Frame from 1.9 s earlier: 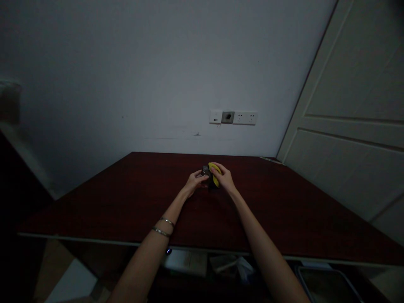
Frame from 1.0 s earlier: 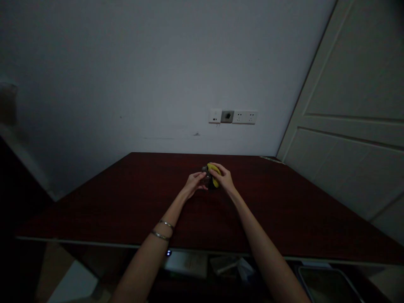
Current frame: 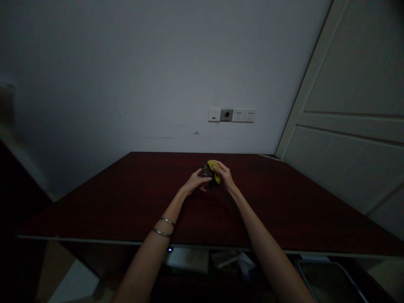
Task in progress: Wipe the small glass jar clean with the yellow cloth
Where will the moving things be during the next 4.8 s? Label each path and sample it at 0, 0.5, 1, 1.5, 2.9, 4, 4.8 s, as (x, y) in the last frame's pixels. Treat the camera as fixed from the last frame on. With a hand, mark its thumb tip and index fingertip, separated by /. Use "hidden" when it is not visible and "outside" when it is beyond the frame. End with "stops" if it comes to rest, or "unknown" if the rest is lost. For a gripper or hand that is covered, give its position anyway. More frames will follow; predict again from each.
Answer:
small glass jar: (206, 172) (208, 176) (207, 174) (203, 174) (205, 172) (203, 172) (197, 176)
yellow cloth: (215, 171) (216, 170) (214, 169) (212, 170) (214, 173) (212, 169) (204, 175)
right hand: (214, 167)/(210, 162) (213, 166)/(211, 164) (210, 168)/(209, 164) (208, 170)/(207, 164) (213, 165)/(211, 161) (205, 174)/(208, 161) (201, 177)/(199, 170)

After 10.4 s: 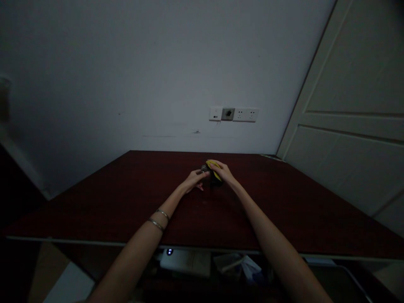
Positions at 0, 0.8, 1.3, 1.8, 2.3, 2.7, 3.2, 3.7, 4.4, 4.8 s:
left hand: (208, 173)/(208, 174) (208, 174)/(208, 177) (210, 180)/(205, 165) (209, 178)/(204, 163) (209, 179)/(206, 165) (210, 180)/(207, 165) (211, 181)/(205, 165) (211, 179)/(205, 164) (210, 181)/(205, 164) (212, 185)/(209, 165)
right hand: (210, 166)/(207, 161) (208, 171)/(210, 158) (208, 169)/(208, 160) (206, 168)/(205, 163) (204, 170)/(203, 163) (204, 172)/(202, 165) (210, 165)/(208, 161) (214, 162)/(211, 159) (209, 167)/(207, 162) (208, 166)/(206, 164)

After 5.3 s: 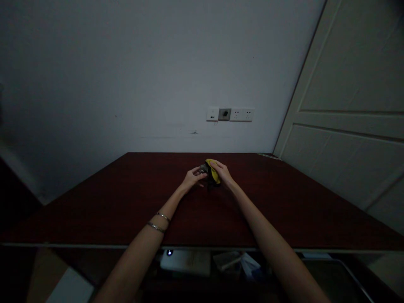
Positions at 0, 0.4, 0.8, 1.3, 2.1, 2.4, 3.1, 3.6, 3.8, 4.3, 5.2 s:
right hand: (211, 163)/(208, 161) (204, 177)/(205, 159) (204, 173)/(207, 158) (207, 167)/(207, 159) (211, 163)/(209, 158) (212, 162)/(209, 158) (212, 164)/(209, 160) (210, 166)/(207, 162) (210, 166)/(207, 162) (210, 166)/(207, 162) (206, 171)/(204, 165)

